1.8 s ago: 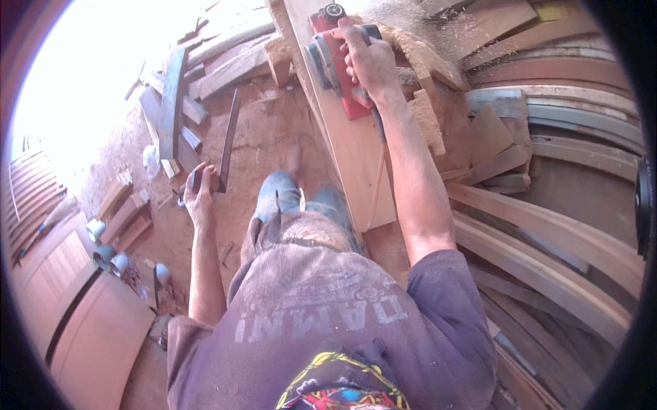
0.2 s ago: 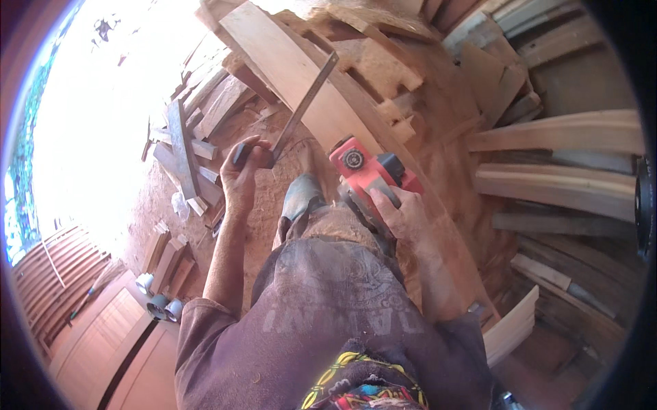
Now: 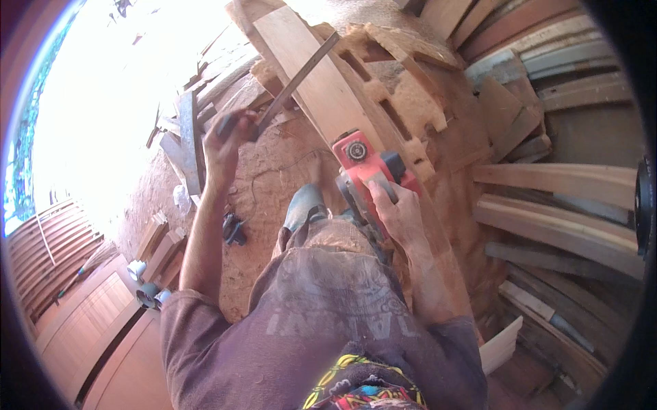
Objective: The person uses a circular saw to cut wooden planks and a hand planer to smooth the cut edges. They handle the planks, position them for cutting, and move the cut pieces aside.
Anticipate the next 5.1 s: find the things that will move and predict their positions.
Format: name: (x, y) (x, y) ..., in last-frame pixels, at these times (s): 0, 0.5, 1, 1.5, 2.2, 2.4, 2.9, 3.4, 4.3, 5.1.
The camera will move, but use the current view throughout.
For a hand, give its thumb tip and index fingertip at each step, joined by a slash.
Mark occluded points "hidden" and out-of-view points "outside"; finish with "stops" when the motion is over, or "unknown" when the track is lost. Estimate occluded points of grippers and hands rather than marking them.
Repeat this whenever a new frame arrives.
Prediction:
red electric hand planer: (370, 182) (345, 132) (334, 124) (273, 52) (269, 28) (309, 73) (271, 24) (298, 36) (436, 260) (439, 266)
metal try square: (286, 92) (282, 12) (212, 40) (249, 84) (300, 148) (302, 150) (305, 148) (300, 151) hidden hidden
pale wooden plank: (316, 82) (316, 82) (316, 82) (316, 82) (316, 82) (316, 82) (316, 82) (316, 82) (351, 115) (340, 105)
left hand: (243, 119)/(245, 108) (245, 24)/(250, 21) (211, 52)/(209, 48) (334, 144)/(323, 145) (345, 155)/(332, 145) (344, 164)/(330, 148) (348, 162)/(332, 145) (346, 157)/(331, 149) (387, 166)/(362, 160) (374, 168)/(355, 169)
right hand: (373, 183)/(375, 193) (356, 149)/(359, 162) (348, 137)/(351, 154) (289, 46)/(296, 61) (280, 10)/(286, 30) (337, 76)/(341, 95) (282, 8)/(283, 23) (336, 30)/(335, 50) (446, 266)/(438, 272) (374, 193)/(389, 169)

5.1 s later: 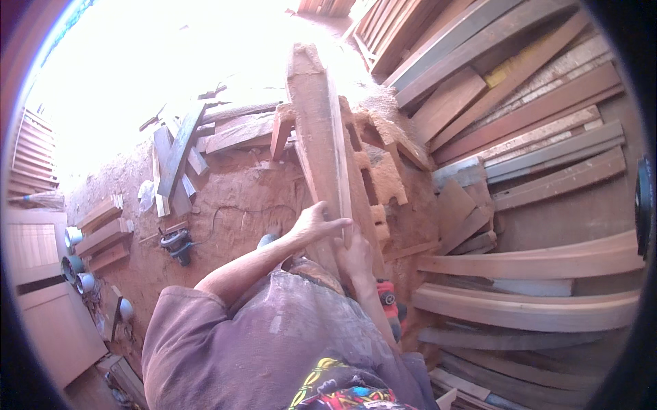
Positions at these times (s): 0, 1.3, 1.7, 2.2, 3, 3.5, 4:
metal try square: hidden (258, 219) (245, 205) (378, 190) (411, 346) (416, 341) hidden
pale wooden plank: (340, 159) (322, 120) stops
left hand: (344, 220)/(326, 219) (257, 200)/(254, 210) (240, 181)/(241, 194) (308, 160)/(327, 182) (312, 268)/(306, 262) (231, 265)/(233, 265) (207, 277)/(210, 277)
right hand: (336, 243)/(353, 228) (333, 189)/(348, 174) (324, 179)/(343, 166) (355, 240)/(355, 227) (395, 362)/(396, 361) (403, 357)/(411, 358) (367, 289)/(381, 281)

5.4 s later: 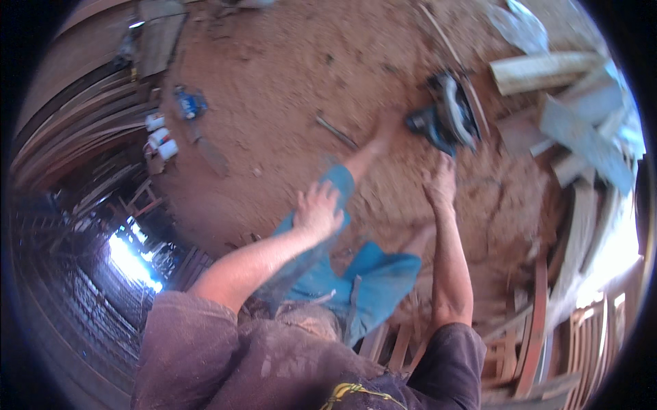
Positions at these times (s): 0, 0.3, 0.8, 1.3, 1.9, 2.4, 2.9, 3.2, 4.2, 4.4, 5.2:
blue circular saw with wooden guide: (446, 115) (443, 116) (442, 189) (445, 371) outside outside outside outside outside outside outside
left hand: (339, 215)/(334, 192) (338, 214)/(333, 195) (344, 204)/(341, 185) (384, 247)/(382, 225) (452, 269)/(452, 255) (498, 345)/(503, 333) outside outside/(389, 409) outside/(477, 397) outside/(474, 399) outside/(483, 402)
right hand: (425, 171)/(440, 154) (426, 147)/(438, 133) (422, 192)/(430, 187) (431, 354)/(441, 343) outside outside outside outside outside outside outside

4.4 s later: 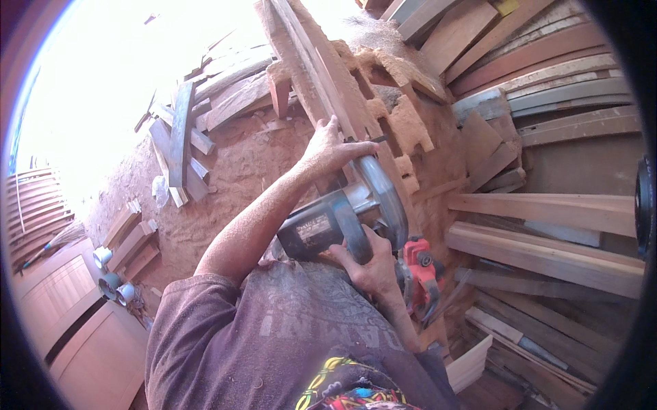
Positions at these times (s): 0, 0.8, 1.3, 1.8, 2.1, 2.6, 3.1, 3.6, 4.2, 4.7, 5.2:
blue circular saw with wooden guide: (344, 210) (334, 194) (328, 181) (320, 162) (314, 149) (307, 127) (291, 97) (280, 80) (267, 61) (259, 47) (255, 38)
left hand: (374, 150)/(338, 125) (367, 131)/(327, 111) (361, 117)/(320, 97) (352, 101)/(312, 84) (345, 90)/(307, 76) (339, 72)/(297, 59) (321, 47)/(285, 43) (310, 33)/(278, 33) (300, 17)/(271, 23) (265, 9)/(266, 13) (260, 20)/(264, 8)
right hand: (333, 249)/(345, 245) (326, 231)/(337, 228) (315, 215)/(325, 209) (306, 193)/(317, 187) (300, 175)/(312, 174) (286, 148)/(298, 147) (270, 115)/(279, 110) (257, 91)/(265, 87) (244, 68)/(253, 67) (232, 51)/(243, 47) (228, 42)/(240, 37)

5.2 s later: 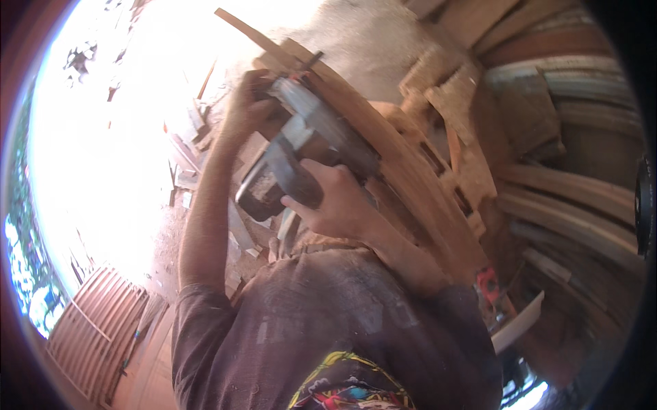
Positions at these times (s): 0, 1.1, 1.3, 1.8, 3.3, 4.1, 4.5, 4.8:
pale wooden plank: (382, 195) (382, 195) (382, 195) hidden (407, 176) (408, 185) (389, 173) (372, 137)
blue circular saw with wooden guide: (298, 149) (246, 105) (243, 104) (355, 175) (489, 276) (487, 282) (495, 277) (494, 273)
left hand: (276, 100)/(267, 73) (226, 63)/(232, 45) (214, 52)/(219, 25) (331, 80)/(326, 12) (352, 219)/(360, 184) (411, 214)/(393, 185) (413, 194)/(382, 174) (406, 148)/(362, 132)
right hand: (287, 198)/(292, 177) (217, 140)/(224, 120) (229, 150)/(235, 130) (364, 238)/(376, 217) (494, 291)/(498, 282) (493, 294)/(498, 285) (499, 289)/(503, 279) (497, 287)/(501, 277)

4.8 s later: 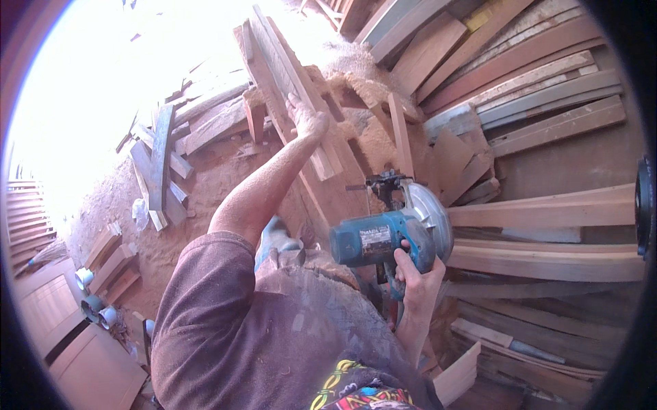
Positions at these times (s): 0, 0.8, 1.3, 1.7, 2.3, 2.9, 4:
blue circular saw with wooden guide: (393, 232) (328, 243) (324, 235) (320, 233) (317, 231) (317, 228) (308, 208)
left hand: (319, 115)/(288, 96) (385, 192)/(391, 164) (378, 261)/(385, 250) (347, 175)/(311, 129) (342, 169)/(322, 154) (342, 168)/(320, 159) (333, 148)/(297, 134)
right hand: (399, 252)/(405, 243) (327, 264)/(333, 253) (315, 266)/(321, 249) (312, 264)/(319, 251) (310, 266)/(319, 254) (309, 262)/(318, 253) (300, 242)/(305, 232)

